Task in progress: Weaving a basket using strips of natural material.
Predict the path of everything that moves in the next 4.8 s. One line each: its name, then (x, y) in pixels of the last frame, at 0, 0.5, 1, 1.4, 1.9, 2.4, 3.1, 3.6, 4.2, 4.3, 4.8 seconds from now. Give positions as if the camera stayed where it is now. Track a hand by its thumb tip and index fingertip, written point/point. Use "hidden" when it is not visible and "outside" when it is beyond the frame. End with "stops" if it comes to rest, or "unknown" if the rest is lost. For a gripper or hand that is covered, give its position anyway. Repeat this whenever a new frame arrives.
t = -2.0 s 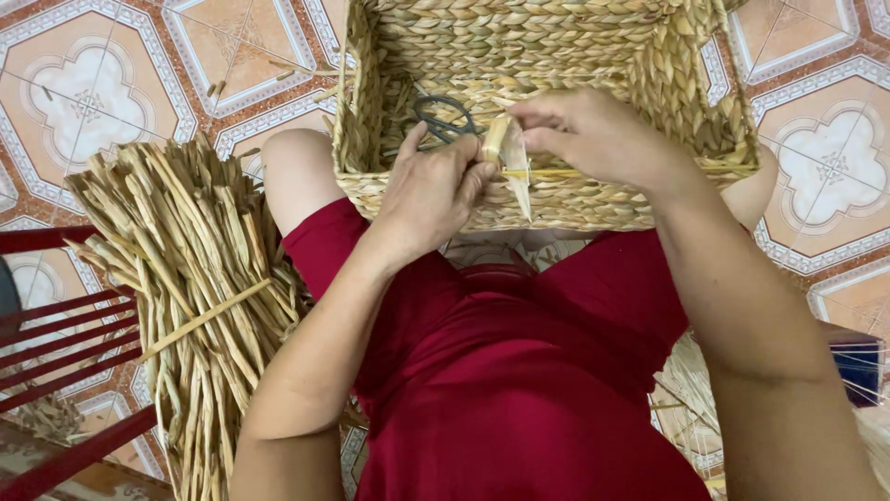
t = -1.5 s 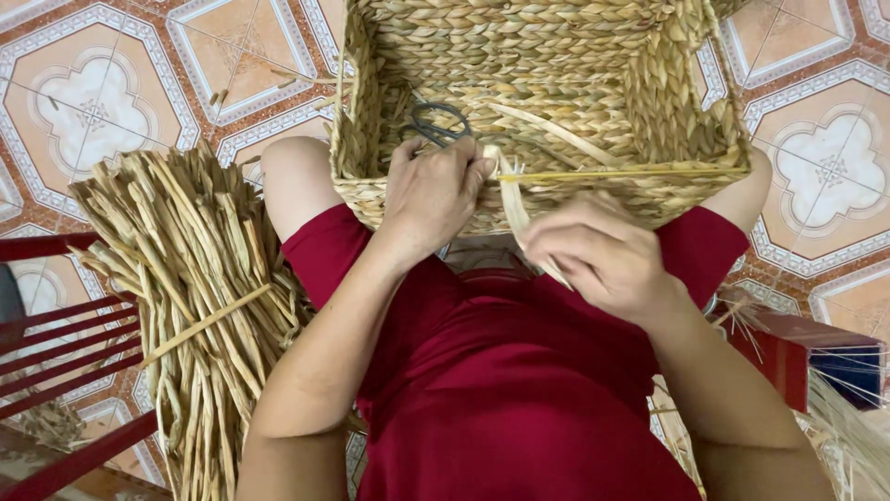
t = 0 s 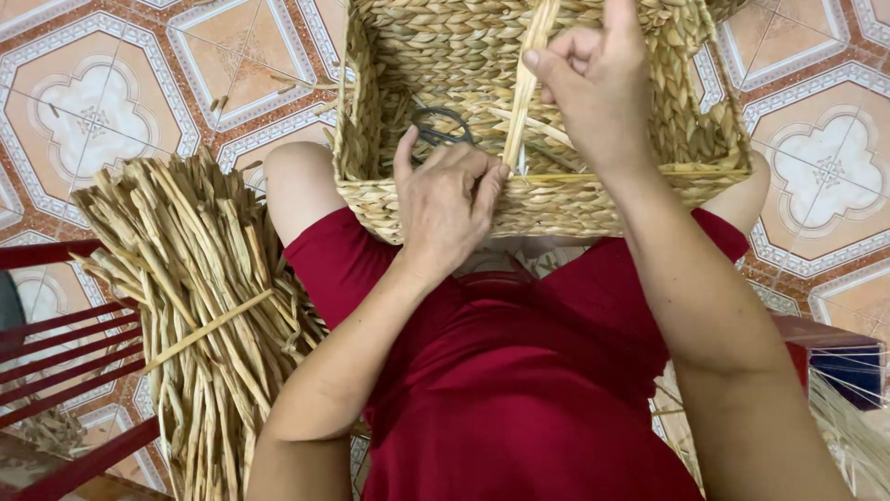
short pale fiber strip: (526, 81) (515, 88) (528, 114) (537, 112) (537, 93) (519, 96) (507, 140) (546, 230) (587, 241) (555, 258) (538, 84)
left hand: (505, 170)/(495, 175) (502, 186)/(487, 164) (491, 164)/(534, 138) (436, 81)/(448, 86) (500, 184)/(486, 167) (505, 185)/(488, 164) (500, 161)/(488, 164) (500, 166)/(486, 173) (504, 191)/(514, 171) (509, 198)/(512, 173) (516, 154)/(505, 168)
right hand: (538, 48)/(537, 29) (531, 68)/(525, 61) (541, 87)/(531, 86) (554, 84)/(549, 82) (551, 64)/(539, 56) (529, 80)/(517, 70) (538, 159)/(535, 132) (562, 247)/(569, 217) (559, 225)/(557, 219) (530, 236)/(529, 223) (535, 74)/(520, 63)

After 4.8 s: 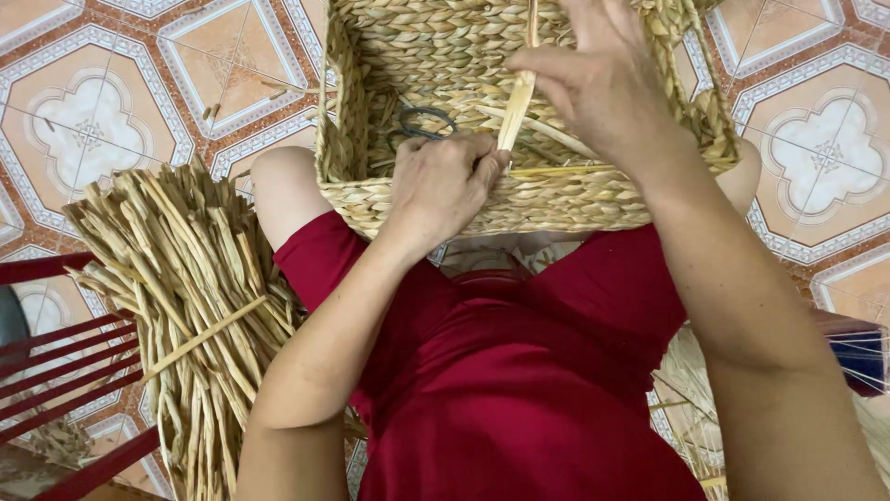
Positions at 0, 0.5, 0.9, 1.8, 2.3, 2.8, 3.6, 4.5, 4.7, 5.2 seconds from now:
short pale fiber strip: (523, 84) (523, 111) (513, 128) (546, 205) (571, 200) (546, 245) (510, 129) (513, 156) (520, 169) (581, 195)
left hand: (504, 155)/(495, 168) (509, 193)/(504, 164) (506, 191)/(488, 164) (504, 162)/(481, 180) (505, 164)/(485, 162) (494, 188)/(519, 173) (506, 195)/(496, 169) (512, 171)/(494, 168) (511, 169)/(501, 176) (516, 191)/(518, 172)
right hand: (520, 73)/(503, 62) (536, 91)/(519, 83) (524, 125)/(511, 112) (553, 223)/(565, 215) (566, 203)/(565, 193) (528, 243)/(529, 234) (516, 103)/(514, 94) (538, 159)/(538, 137) (530, 207)/(530, 181) (614, 204)/(625, 201)

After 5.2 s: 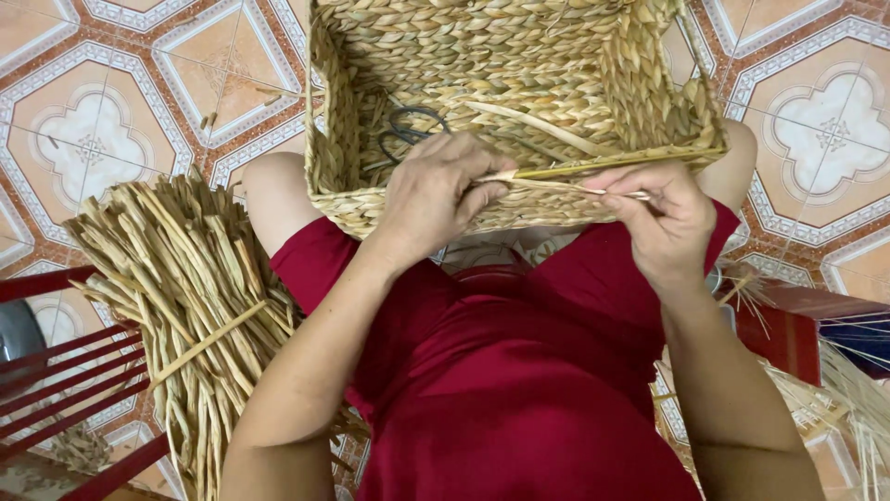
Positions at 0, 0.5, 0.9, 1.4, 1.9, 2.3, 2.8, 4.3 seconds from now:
woven rectangular basket: (512, 103) (506, 114) (503, 110) (501, 112) (503, 110) (505, 111) (505, 115) (498, 118)
short pale fiber strip: (573, 186) (530, 132) (529, 139) (522, 145) (525, 162) (532, 165) (561, 193) (532, 160)
left hand: (505, 185)/(507, 166) (515, 178)/(501, 172) (517, 178)/(505, 167) (518, 195)/(506, 159) (512, 187)/(509, 171) (523, 166)/(508, 173) (528, 208)/(524, 175) (536, 195)/(525, 156)
right hand: (607, 193)/(617, 190) (565, 73)/(564, 68) (544, 126)/(534, 110) (539, 126)/(524, 120) (533, 160)/(522, 152) (550, 205)/(550, 182) (591, 201)/(603, 201) (549, 148)/(542, 141)

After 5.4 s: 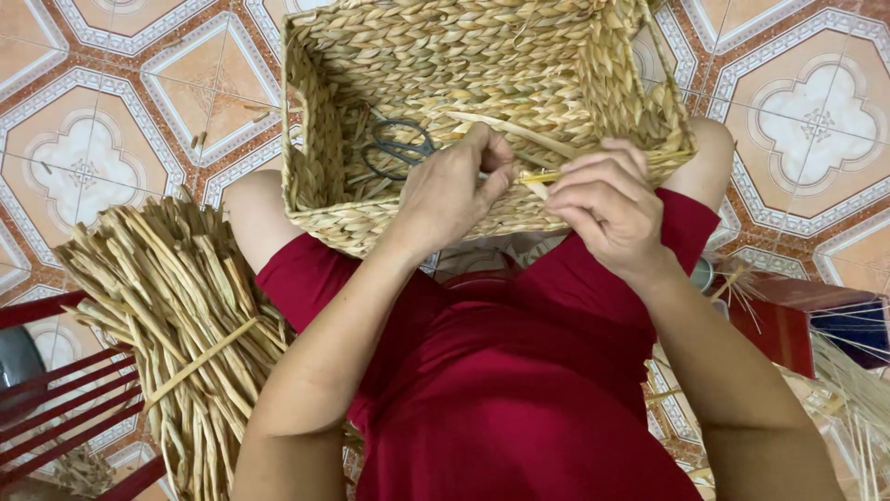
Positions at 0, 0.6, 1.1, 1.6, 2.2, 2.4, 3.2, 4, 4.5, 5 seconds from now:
woven rectangular basket: (481, 120) (482, 120) (480, 117) (483, 113) (485, 109) (476, 108) (474, 99) (474, 95) (474, 115) (474, 106)
short pale fiber strip: (540, 191) (527, 173) (525, 143) (528, 140) (534, 138) (530, 138) (529, 161) (525, 164) (528, 161) (530, 157)
long pale fiber strip: (526, 132) (526, 132) (526, 132) (526, 132) (526, 132) (526, 132) (526, 132) (488, 21) outside (593, 42)
left hand: (513, 168)/(502, 161) (505, 187)/(514, 182) (500, 180)/(503, 171) (471, 193)/(456, 185) (386, 221)/(376, 168) (373, 209)/(364, 196) (383, 133)/(387, 125) (439, 104)/(439, 108) outside (524, 170)/(535, 146)
right hand: (543, 204)/(554, 202) (525, 164)/(534, 166) (519, 165)/(528, 156) (521, 141)/(537, 151) (526, 142)/(540, 150) (526, 142)/(538, 150) (528, 160)/(530, 156) (523, 164)/(528, 160) (529, 155)/(531, 141) (552, 144)/(548, 99)

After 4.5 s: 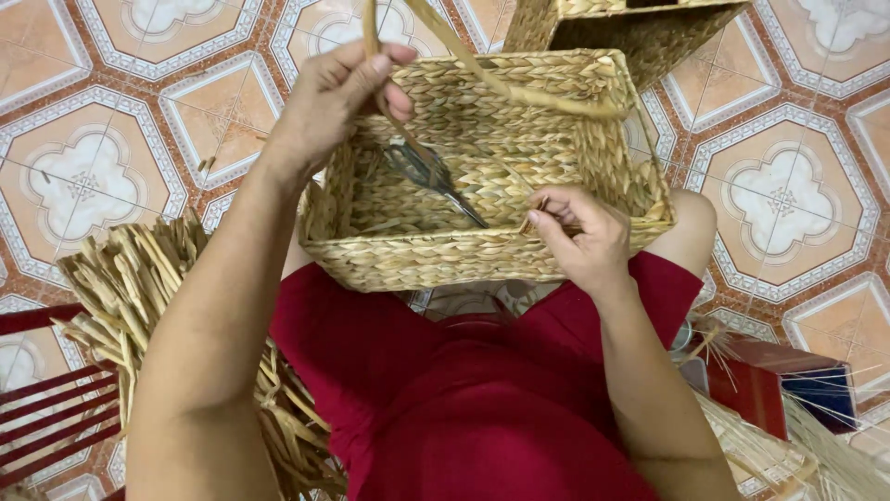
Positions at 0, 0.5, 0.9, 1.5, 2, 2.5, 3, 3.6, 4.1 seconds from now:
short pale fiber strip: (531, 217) (535, 215) (538, 213) (538, 213) (538, 213) (538, 213) (538, 213) (535, 234) (536, 236)
long pale fiber strip: (466, 58) (609, 137) (755, 350) (720, 283) (667, 268) (684, 275) (610, 219) (614, 221) (677, 228)
left hand: (384, 62)/(409, 57) (534, 231)/(546, 212) (539, 325)/(562, 296) (491, 270)/(482, 258) (529, 270)/(534, 240) (465, 230)/(478, 201) (522, 225)/(523, 204) (512, 213)/(521, 198) (528, 210)/(528, 202)
right hand: (533, 212)/(536, 200) (556, 205)/(555, 166) (782, 358)/(745, 352) (732, 309)/(714, 297) (544, 273)/(542, 256) (579, 262)/(576, 260) (622, 225)/(623, 217) (574, 221)/(575, 213) (554, 240)/(555, 214)

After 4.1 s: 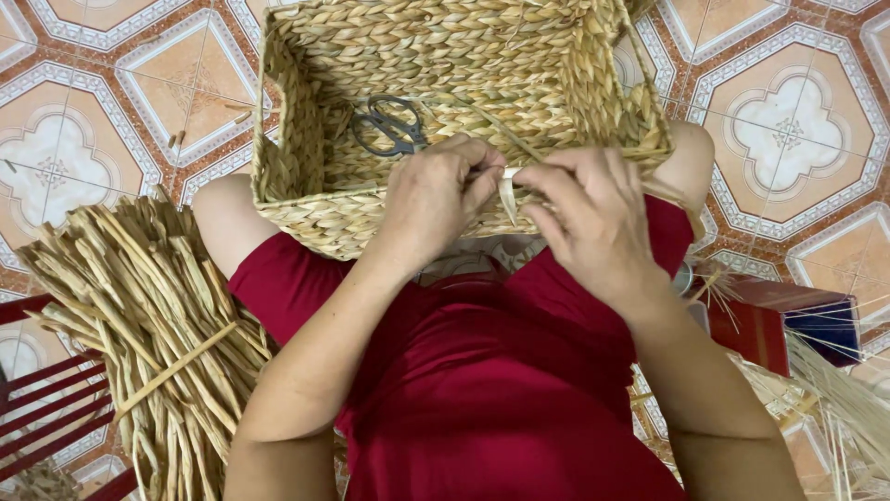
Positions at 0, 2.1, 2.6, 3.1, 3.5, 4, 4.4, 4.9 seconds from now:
short pale fiber strip: (508, 202) (524, 150) stops
long pale fiber strip: (654, 186) hidden hidden (636, 43) (629, 49) (595, 52) (568, 55) (535, 57)
left hand: (498, 173)/(497, 164) (517, 170)/(507, 167) (515, 172)/(504, 171) (513, 175)/(502, 172) (512, 171)/(500, 169) (504, 164)/(499, 163) stops

